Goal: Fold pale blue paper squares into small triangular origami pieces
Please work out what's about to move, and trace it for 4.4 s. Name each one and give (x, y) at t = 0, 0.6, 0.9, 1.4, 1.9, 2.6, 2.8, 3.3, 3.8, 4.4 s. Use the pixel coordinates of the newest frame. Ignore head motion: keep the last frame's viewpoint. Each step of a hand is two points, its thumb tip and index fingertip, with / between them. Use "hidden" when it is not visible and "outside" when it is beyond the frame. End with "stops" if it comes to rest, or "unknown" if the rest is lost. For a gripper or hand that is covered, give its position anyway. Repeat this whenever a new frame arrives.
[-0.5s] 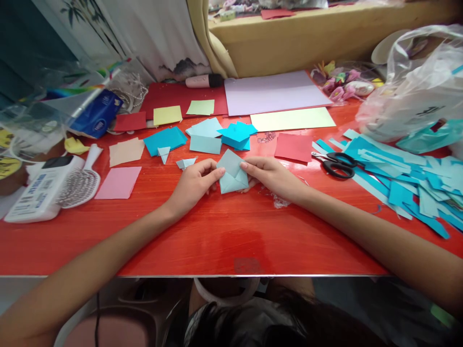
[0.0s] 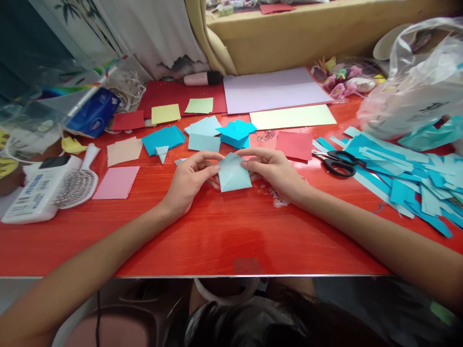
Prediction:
pale blue folded origami paper: (234, 173) (236, 176) (236, 180) (239, 179) (237, 183) (238, 172) (237, 172) (238, 174) (240, 180) (238, 189)
left hand: (222, 166)/(224, 160) (222, 166)/(227, 167) (228, 169)/(229, 168) (232, 171)/(229, 181) (231, 169)/(226, 183) (231, 171)/(223, 182) (231, 171)/(224, 183) (231, 171)/(224, 182) (234, 178)/(229, 183) (235, 183)/(227, 187)
right hand: (241, 162)/(233, 157) (242, 163)/(236, 167) (243, 165)/(236, 172) (243, 159)/(231, 157) (231, 180)/(225, 160) (236, 173)/(231, 153) (236, 170)/(231, 154) (235, 165)/(232, 163) (234, 176)/(229, 162) (234, 187)/(223, 166)

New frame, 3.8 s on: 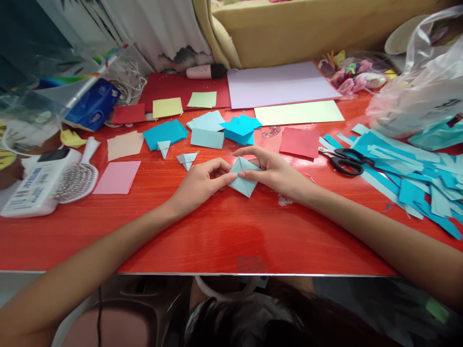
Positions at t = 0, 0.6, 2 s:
pale blue folded origami paper: (245, 176) (243, 185) (238, 168)
left hand: (239, 175)/(233, 179) (239, 179)/(231, 183) (231, 165)/(231, 161)
right hand: (239, 173)/(233, 158) (238, 183)/(227, 162) (246, 161)/(242, 159)

